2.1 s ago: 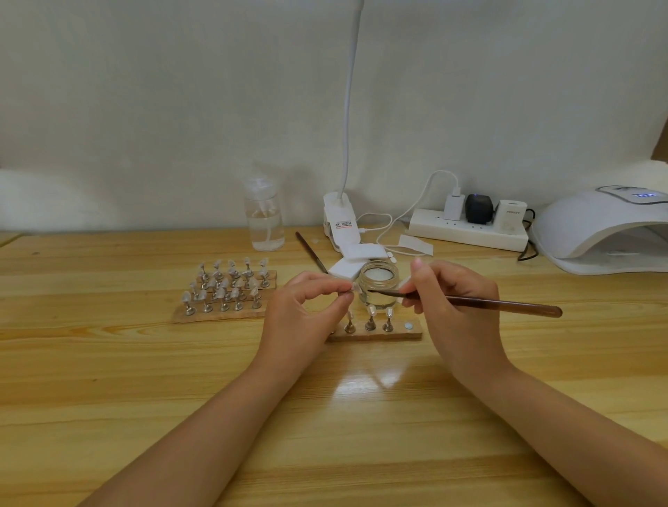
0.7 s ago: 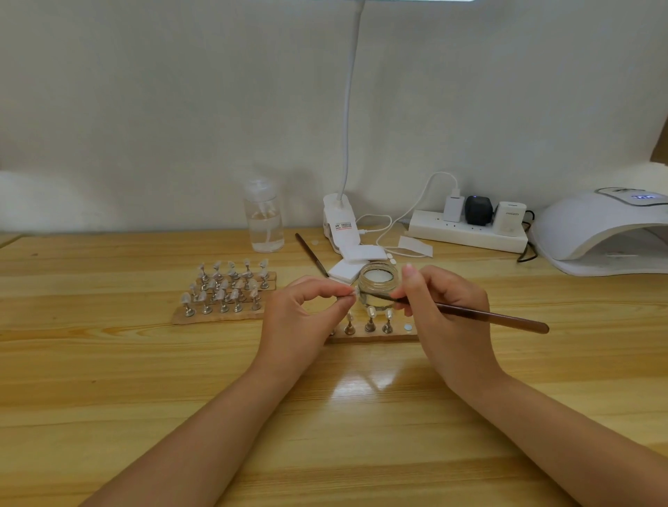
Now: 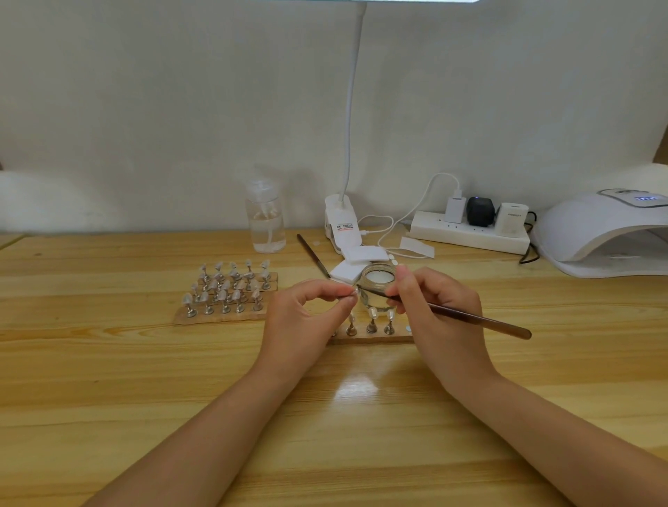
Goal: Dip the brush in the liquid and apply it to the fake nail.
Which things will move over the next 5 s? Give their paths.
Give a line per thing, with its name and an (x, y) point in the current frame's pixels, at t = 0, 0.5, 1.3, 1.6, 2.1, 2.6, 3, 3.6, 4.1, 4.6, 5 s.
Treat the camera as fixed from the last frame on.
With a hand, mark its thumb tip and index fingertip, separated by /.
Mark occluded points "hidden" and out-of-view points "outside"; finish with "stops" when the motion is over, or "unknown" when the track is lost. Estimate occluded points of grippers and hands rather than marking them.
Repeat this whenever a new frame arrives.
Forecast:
brown nail brush: (444, 310) (445, 312) (453, 307) (458, 316) (448, 310) (447, 306) (451, 302) (449, 306) (451, 308) (453, 310) (447, 309)

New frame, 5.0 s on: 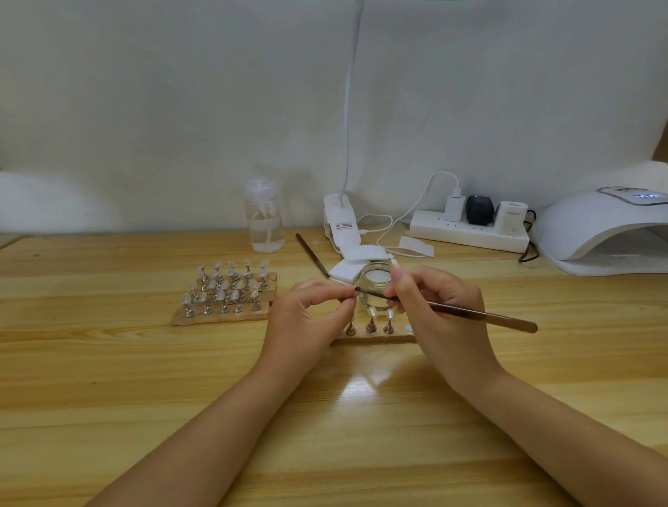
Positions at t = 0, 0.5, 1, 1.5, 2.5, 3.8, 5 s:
brown nail brush: (447, 308) (456, 305) (461, 300) (466, 300) (423, 320) (461, 319) (409, 321)
fake nail on metal peg: (355, 294) (358, 295) (358, 296) (356, 293) (366, 301) (411, 320) (405, 293)
wooden nail holder strip: (371, 336) (371, 336) (371, 336) (371, 336) (371, 336) (373, 335) (371, 314)
left hand: (355, 300)/(365, 290) (356, 303)/(365, 294) (356, 302)/(366, 294) (354, 297)/(364, 290) (367, 309)/(375, 293) (376, 334)/(369, 288) (371, 321)/(361, 273)
right hand: (390, 265)/(381, 289) (401, 262)/(389, 294) (412, 257)/(393, 289) (418, 254)/(396, 287) (361, 307)/(369, 284) (404, 314)/(407, 298) (423, 303)/(402, 292)

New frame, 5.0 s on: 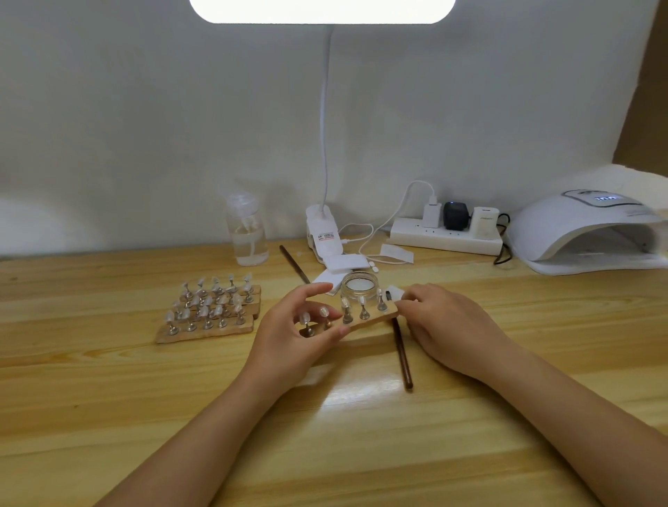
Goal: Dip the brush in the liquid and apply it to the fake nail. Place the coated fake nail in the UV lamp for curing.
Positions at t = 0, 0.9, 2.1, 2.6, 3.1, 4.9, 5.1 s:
fake nail on metal peg: (382, 301) (616, 237) hidden hidden hidden hidden hidden
wooden nail holder strip: (350, 323) (585, 256) hidden hidden (626, 250) (616, 247) (616, 247)
left hand: (350, 330)/(339, 283) (582, 264)/(563, 224) unknown
right hand: (401, 309)/(381, 300) outside/(648, 236) unknown

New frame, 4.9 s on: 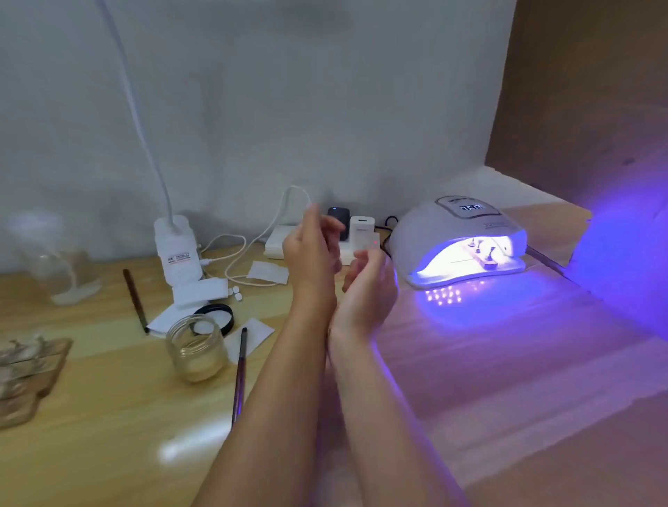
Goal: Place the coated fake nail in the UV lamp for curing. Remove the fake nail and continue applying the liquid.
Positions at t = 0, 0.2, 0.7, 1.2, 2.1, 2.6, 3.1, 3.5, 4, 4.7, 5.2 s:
brown nail brush: (240, 378) (240, 378) (240, 378) (240, 378) (240, 378) (254, 328) (271, 225) (262, 287) (228, 281) (258, 275) (280, 273)
wooden nail holder strip: (10, 416) (10, 416) (10, 416) (10, 414) (175, 407) (206, 396) (206, 397) stops
fake nail on metal peg: hidden hidden outside outside (43, 462) (100, 435) (103, 432) (98, 434) (102, 429) (97, 432) (97, 436)
left hand: (315, 205)/(347, 228) (298, 111)/(330, 148) outside outside (103, 453)/(86, 435) (151, 426)/(131, 411) (158, 411)/(145, 412) (153, 412)/(137, 418) (154, 409)/(142, 416) (155, 410)/(133, 421) (155, 410)/(131, 423)
right hand: (363, 255)/(351, 259) (321, 252)/(319, 272) (206, 301)/(222, 341) (206, 323)/(222, 362) (221, 378)/(255, 391) (237, 317)/(240, 335) (255, 250)/(238, 231) (248, 233)/(195, 289) (172, 297)/(199, 312) (206, 284)/(231, 296) (229, 275)/(253, 292)

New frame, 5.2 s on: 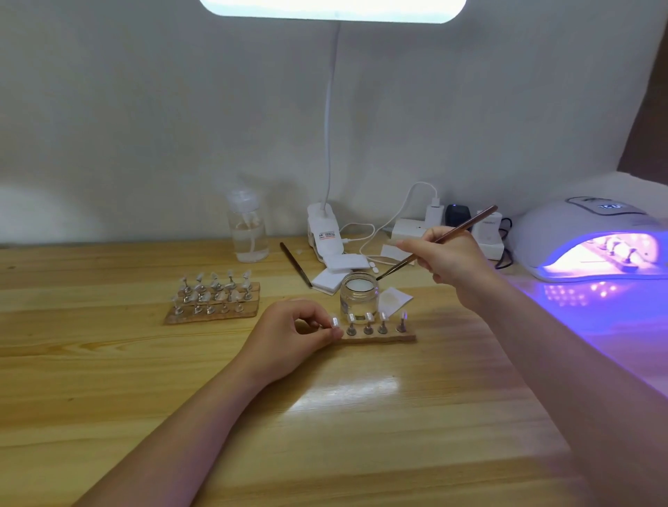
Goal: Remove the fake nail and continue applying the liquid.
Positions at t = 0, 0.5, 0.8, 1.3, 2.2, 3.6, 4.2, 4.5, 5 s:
brown nail brush: (436, 243) (448, 251) (438, 274) (422, 341) (409, 341) (417, 337) (416, 342) (414, 336) (419, 343)
fake nail on metal peg: (335, 326) (336, 325) (333, 323) (332, 318) (334, 323) (330, 317) stops
left hand: (343, 332)/(337, 332) (340, 331)/(335, 333) (336, 329)/(335, 329) (333, 329)/(338, 312) (335, 332)/(340, 321) (336, 323)/(337, 311) stops
right hand: (395, 240)/(421, 252) (405, 241)/(427, 254) (394, 245)/(394, 255) (378, 294)/(358, 317) (367, 299)/(348, 318) (378, 289)/(358, 312) (379, 297)/(351, 320) (381, 290)/(353, 311) (373, 294)/(352, 325)

